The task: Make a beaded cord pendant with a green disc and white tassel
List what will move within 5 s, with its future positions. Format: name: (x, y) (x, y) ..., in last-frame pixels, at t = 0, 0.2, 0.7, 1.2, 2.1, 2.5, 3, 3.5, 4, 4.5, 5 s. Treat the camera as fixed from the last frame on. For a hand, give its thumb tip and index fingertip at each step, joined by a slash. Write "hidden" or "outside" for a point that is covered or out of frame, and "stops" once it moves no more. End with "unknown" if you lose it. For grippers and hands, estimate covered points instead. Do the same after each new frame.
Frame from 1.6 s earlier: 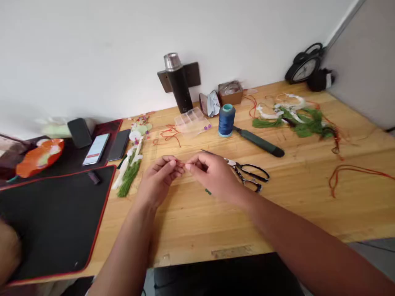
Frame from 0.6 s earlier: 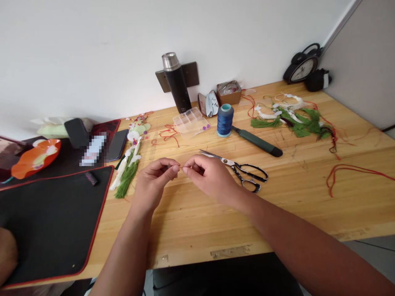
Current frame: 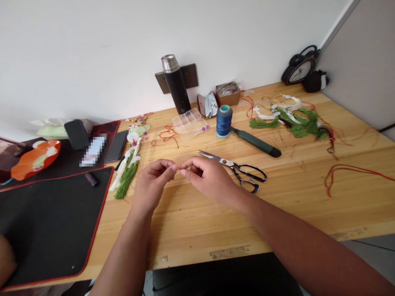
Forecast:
thin cord with pale green disc pendant: (179, 169) (180, 168) (180, 168) (179, 168) (182, 167) (182, 167) (205, 192) (206, 193) (182, 167) stops
left hand: (178, 164)/(175, 169) (178, 165)/(175, 170) (178, 165)/(175, 170) (175, 164)/(173, 170) (176, 166)/(175, 160) (178, 167)/(178, 160) (177, 167)/(177, 160) (177, 166)/(178, 161) (178, 167)/(176, 162) stops
right hand: (181, 172)/(181, 172) (182, 170)/(183, 173) (183, 170)/(185, 174) (184, 170)/(185, 173) (185, 167)/(185, 171) stops

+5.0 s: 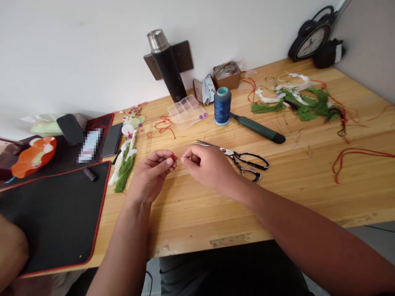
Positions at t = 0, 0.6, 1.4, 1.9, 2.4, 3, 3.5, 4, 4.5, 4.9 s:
thin cord with pale green disc pendant: (179, 160) (179, 159) (180, 161) (180, 161) (181, 160) (179, 161) (204, 184) (205, 184) (178, 158) (179, 159)
left hand: (174, 160)/(171, 155) (175, 161)/(172, 156) (177, 164)/(174, 157) (181, 165)/(176, 158) (181, 165)/(175, 161) (180, 162)/(174, 159) (174, 159)/(170, 154) (171, 157)/(169, 151) (174, 160)/(172, 154) (175, 161)/(172, 155)

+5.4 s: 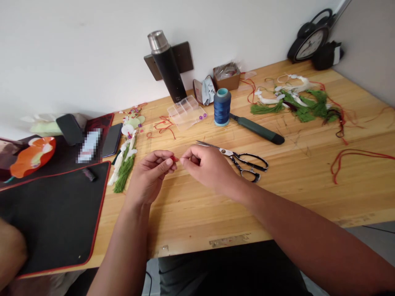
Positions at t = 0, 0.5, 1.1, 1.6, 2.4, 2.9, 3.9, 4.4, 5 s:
left hand: (174, 161)/(171, 156) (175, 162)/(172, 156) (179, 164)/(177, 157) (179, 160)/(175, 162) (175, 157)/(174, 166) (174, 156)/(174, 166) (174, 160)/(172, 151) (176, 162)/(171, 156) (176, 163)/(171, 157)

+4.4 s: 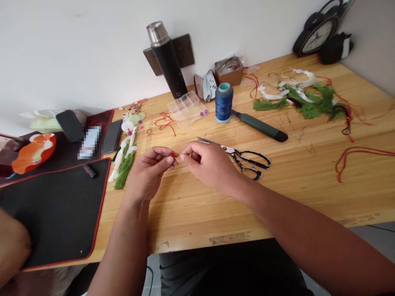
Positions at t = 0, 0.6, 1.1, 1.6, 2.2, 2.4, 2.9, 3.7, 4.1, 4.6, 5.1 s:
thin cord with pale green disc pendant: (178, 156) (179, 156) (179, 157) (179, 157) (178, 157) (178, 157) (178, 157) (178, 159) (207, 183) stops
left hand: (176, 159)/(171, 153) (177, 160)/(171, 154) (178, 160)/(171, 154) (178, 161)/(172, 155) (178, 159)/(172, 153) (173, 156)/(173, 150) (178, 157)/(176, 159) (177, 159)/(175, 161) (176, 159)/(175, 161) (170, 155)/(172, 155) (176, 158)/(177, 160)

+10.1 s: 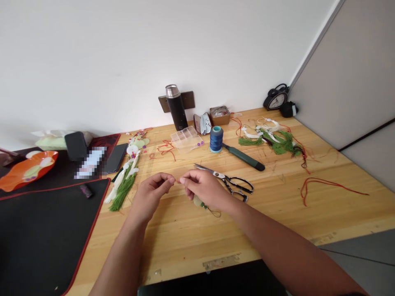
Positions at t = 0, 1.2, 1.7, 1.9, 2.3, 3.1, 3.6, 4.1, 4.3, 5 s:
left hand: (175, 178)/(174, 182) (175, 178)/(172, 181) (175, 177)/(173, 182) (175, 178)/(173, 182) (176, 178)/(173, 182) (174, 178)/(167, 177) (174, 179)/(172, 176) (171, 178)/(170, 173) (173, 179)/(170, 173) (167, 173)/(166, 171)
right hand: (181, 180)/(182, 187) (179, 180)/(180, 186) (179, 180)/(180, 187) (179, 180)/(180, 186) (179, 181)/(180, 187) (180, 175)/(184, 179) stops

